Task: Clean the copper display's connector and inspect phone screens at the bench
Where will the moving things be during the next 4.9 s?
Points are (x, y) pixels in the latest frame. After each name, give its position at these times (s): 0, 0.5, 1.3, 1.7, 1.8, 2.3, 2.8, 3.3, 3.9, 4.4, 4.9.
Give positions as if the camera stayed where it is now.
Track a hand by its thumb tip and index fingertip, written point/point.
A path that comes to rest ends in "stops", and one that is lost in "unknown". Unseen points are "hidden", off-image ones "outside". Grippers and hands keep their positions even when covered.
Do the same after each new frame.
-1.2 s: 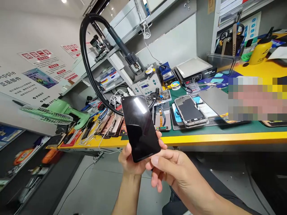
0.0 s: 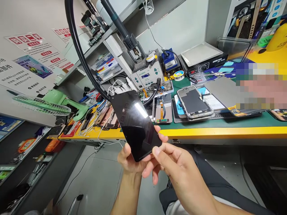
silver-backed phone screen: (136, 125) (134, 126) (154, 93) (178, 66) (180, 64) (182, 64) (179, 69) (176, 58) (166, 66) (163, 71) (144, 101)
left hand: (125, 145)/(154, 129) (124, 146)/(152, 130) (142, 113)/(173, 100) (167, 78)/(200, 71) (170, 75)/(201, 69) (177, 70)/(207, 67) (170, 76)/(199, 71) (198, 65)/(176, 60) (167, 78)/(156, 76) (163, 79)/(152, 77) (158, 109)/(148, 106)
right hand: (153, 144)/(145, 161) (153, 145)/(143, 163) (176, 127)/(169, 135) (211, 85)/(189, 100) (213, 82)/(190, 99) (210, 82)/(191, 99) (208, 82)/(185, 102) (189, 98)/(191, 86) (177, 102)/(171, 100) (177, 101)/(170, 107) (156, 128)/(149, 126)

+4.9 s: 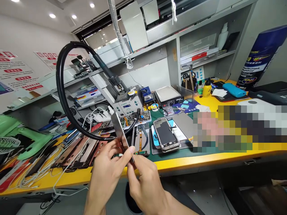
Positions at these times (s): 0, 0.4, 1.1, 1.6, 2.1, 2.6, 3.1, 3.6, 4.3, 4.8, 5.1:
silver-backed phone screen: (122, 136) (141, 135) (143, 136) (143, 137) (141, 137) (142, 136) (141, 139) stops
copper-backed display with flex connector: (99, 150) (99, 150) (99, 150) (99, 150) (99, 150) (99, 150) (99, 150) (99, 150) (96, 157) (92, 159) (84, 165)
left hand: (133, 146)/(125, 140) (143, 141)/(134, 140) (150, 141)/(139, 137) (151, 141)/(139, 137) (150, 140)/(138, 140) (150, 140)/(139, 140) (134, 145)/(127, 145) (90, 174)/(96, 162) (95, 170)/(89, 173) (87, 172)/(82, 178) (71, 179)/(77, 179)
right hand: (132, 166)/(124, 165) (140, 189)/(135, 173) (146, 165)/(151, 151) (146, 164)/(152, 151) (144, 164)/(151, 150) (144, 163)/(151, 150) (142, 163)/(153, 148) (141, 179)/(147, 162) (134, 185)/(137, 177) (135, 188)/(135, 184) (133, 191)/(135, 187)

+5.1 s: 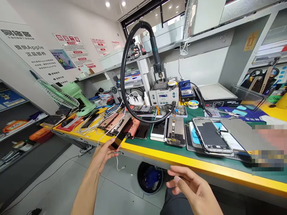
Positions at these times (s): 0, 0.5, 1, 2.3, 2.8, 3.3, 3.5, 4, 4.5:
copper-backed display with flex connector: (122, 134) (120, 146) (150, 164) (171, 166) (185, 188) (218, 195) (238, 195) (276, 207) outside
left hand: (115, 140)/(117, 142) (110, 159)/(124, 158) (136, 177)/(160, 180) (176, 201)/(169, 177) (168, 174)/(161, 157) (226, 170)/(209, 171) (264, 174)/(235, 171) outside/(265, 175) (268, 165)/(255, 163)
right hand: (175, 172)/(169, 170) (158, 174)/(155, 168) (160, 168)/(161, 175) (180, 189)/(173, 170) (195, 201)/(183, 196) unknown

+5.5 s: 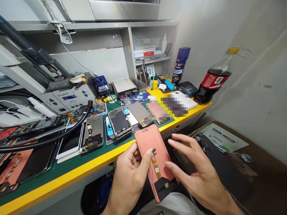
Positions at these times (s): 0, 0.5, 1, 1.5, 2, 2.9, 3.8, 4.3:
copper-backed display with flex connector: (157, 162) (157, 174) (158, 179) (151, 164) (150, 168) (149, 171) (149, 165) (151, 167)
left hand: (155, 149)/(153, 137) (158, 159)/(160, 146) (156, 162)/(158, 146) (154, 168)/(155, 161) (153, 172)/(153, 169) (151, 168)/(151, 170) (147, 172)/(150, 176) (148, 175)/(153, 175)
right hand: (170, 162)/(169, 144) (164, 165)/(155, 157) (163, 160)/(156, 159) (160, 170)/(160, 180) (152, 157)/(156, 170) (151, 156)/(151, 167) (150, 169)/(151, 170) (149, 176)/(155, 177)

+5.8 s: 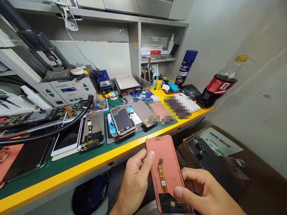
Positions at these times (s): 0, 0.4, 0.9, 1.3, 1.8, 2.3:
copper-backed display with flex connector: (166, 174) (169, 171) (180, 140) (165, 109) (162, 109) (163, 110)
left hand: (155, 152)/(163, 157) (154, 146)/(157, 149) (158, 139)/(155, 134) (170, 148)/(174, 142) (172, 140)/(171, 130) (173, 140)/(171, 128)
right hand: (173, 188)/(174, 198) (178, 187)/(184, 198) (188, 146)/(186, 154) (169, 110)/(176, 113) (165, 113)/(172, 114) (168, 114)/(174, 116)

